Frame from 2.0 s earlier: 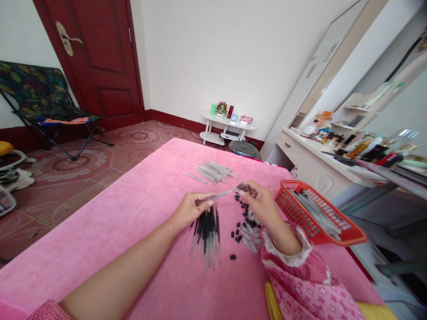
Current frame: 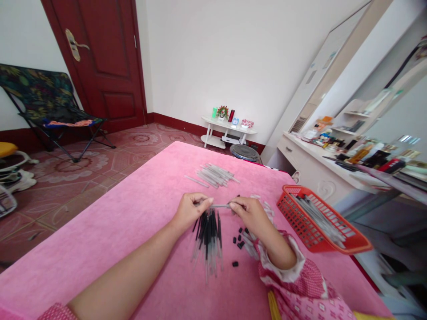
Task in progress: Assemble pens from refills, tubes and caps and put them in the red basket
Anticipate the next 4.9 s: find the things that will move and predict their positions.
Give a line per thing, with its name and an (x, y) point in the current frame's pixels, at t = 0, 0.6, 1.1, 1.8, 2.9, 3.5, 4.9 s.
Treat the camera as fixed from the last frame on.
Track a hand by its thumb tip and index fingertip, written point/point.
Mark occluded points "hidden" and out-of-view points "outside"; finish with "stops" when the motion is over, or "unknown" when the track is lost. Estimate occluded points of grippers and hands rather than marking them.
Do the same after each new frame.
clear pen with black refill: (219, 206) (265, 182) (297, 196) hidden hidden hidden hidden
clear pen tube: (197, 181) (197, 181) (197, 181) (197, 181) (194, 180) (199, 180) (186, 183)
clear pen cap: (230, 205) (280, 193) hidden hidden hidden hidden hidden
left hand: (214, 200)/(211, 209) (195, 186)/(206, 191) (195, 186)/(206, 193) (191, 185)/(203, 191) (181, 179)/(195, 185) (199, 183)/(203, 187) (189, 181)/(192, 182)
right hand: (232, 205)/(230, 213) (278, 195)/(274, 195) (295, 203)/(292, 201) (244, 218)/(239, 219) (212, 190)/(203, 188) (209, 188)/(207, 189) (195, 225)/(195, 231)

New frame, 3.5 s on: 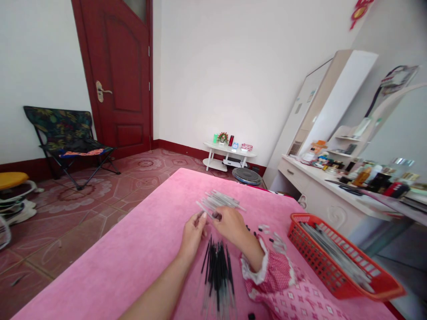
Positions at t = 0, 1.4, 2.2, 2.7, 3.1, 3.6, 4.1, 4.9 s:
clear pen tube: (206, 211) (193, 215) (199, 215) (204, 218) (199, 216) (201, 217) (205, 219) (209, 223)
black ink refill: hidden (203, 270) (234, 216) (229, 220) hidden hidden hidden hidden
small black end cap: hidden hidden hidden hidden hidden (256, 229) (232, 223) (227, 228)
left hand: (206, 215)/(210, 218) (195, 212)/(199, 213) (201, 215)/(200, 213) (206, 218)/(206, 217) (200, 217)/(199, 214) (203, 218)/(201, 216) (208, 220)/(207, 219) (214, 223)/(210, 221)
right hand: (216, 219)/(213, 220) (204, 265)/(204, 272) (238, 217)/(238, 213) (232, 222)/(229, 219) (256, 217)/(251, 215) (257, 232)/(255, 232) (234, 226)/(230, 225) (227, 230)/(227, 231)

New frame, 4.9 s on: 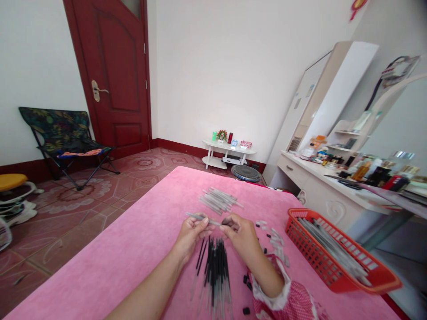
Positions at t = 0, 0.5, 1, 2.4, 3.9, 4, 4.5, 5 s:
clear pen tube: (204, 220) (205, 220) (206, 219) (202, 219) (222, 221) (222, 221) (221, 225) (220, 227)
clear pen cap: hidden hidden hidden (259, 221) (238, 212) (236, 213) (235, 218) (234, 222)
left hand: (209, 220)/(206, 218) (208, 221)/(205, 217) (208, 220)/(205, 217) (204, 216)/(209, 211) (215, 224)/(220, 229) (215, 224)/(219, 229) (216, 228)/(220, 237) (215, 233)/(220, 230)
right hand: (222, 227)/(222, 228) (224, 224)/(222, 232) (223, 221)/(224, 230) (260, 220)/(256, 217) (241, 212)/(240, 210) (238, 213)/(238, 212) (234, 219)/(234, 223) (232, 218)/(238, 229)

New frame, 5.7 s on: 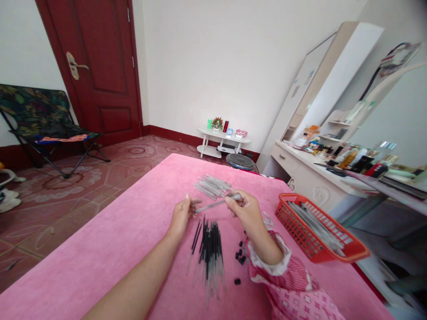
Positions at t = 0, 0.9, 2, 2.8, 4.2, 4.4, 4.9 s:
clear pen tube: (213, 204) (310, 211) hidden hidden hidden hidden hidden
clear pen tube: hidden hidden (231, 191) (192, 205) (192, 199) (193, 199) (196, 202)
black ink refill: hidden hidden hidden hidden (225, 200) (222, 201) (216, 203)
left hand: (190, 195)/(202, 202) (194, 197)/(203, 203) (195, 197)/(204, 205) (194, 196)/(198, 200) (187, 195)/(187, 197) (188, 196)/(189, 196) (197, 201)/(198, 200)
right hand: (226, 197)/(227, 199) (311, 208)/(312, 209) (234, 203)/(233, 199) (206, 224)/(203, 225) (236, 201)/(236, 196) (231, 204)/(230, 200) (224, 206)/(221, 203)

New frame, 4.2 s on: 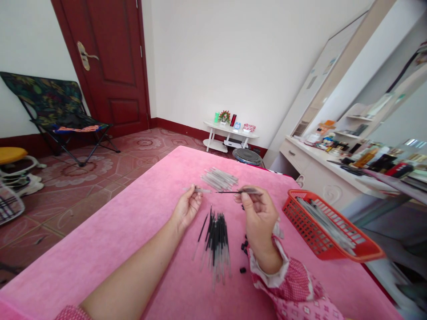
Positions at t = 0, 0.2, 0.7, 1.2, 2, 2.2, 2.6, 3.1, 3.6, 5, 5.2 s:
clear pen tube: (200, 190) (201, 191) (204, 193) (199, 191) (201, 192) (201, 192) (202, 193) (203, 192) (203, 193) (211, 198) (210, 197)
black ink refill: (235, 192) (231, 192) (225, 194) hidden hidden hidden hidden hidden hidden hidden hidden
small black end cap: hidden hidden hidden (244, 201) (244, 205) (244, 206) (243, 206) (233, 196) (231, 199) (229, 204) (227, 203)
left hand: (195, 186)/(195, 188) (196, 187)/(197, 187) (206, 192)/(206, 191) (201, 190)/(202, 190) (204, 191)/(205, 191) (204, 191)/(205, 191) (204, 191)/(206, 192) (206, 191)/(206, 192) (206, 191)/(207, 193) (216, 200)/(214, 196) (214, 198)/(213, 196)
right hand: (246, 194)/(246, 189) (241, 196)/(240, 192) (234, 198)/(230, 194) (249, 204)/(246, 201) (248, 209)/(244, 207) (248, 210)/(243, 209) (243, 207)/(243, 207) (235, 199)/(231, 197) (232, 202)/(230, 198) (230, 202)/(228, 212) (227, 204)/(226, 207)

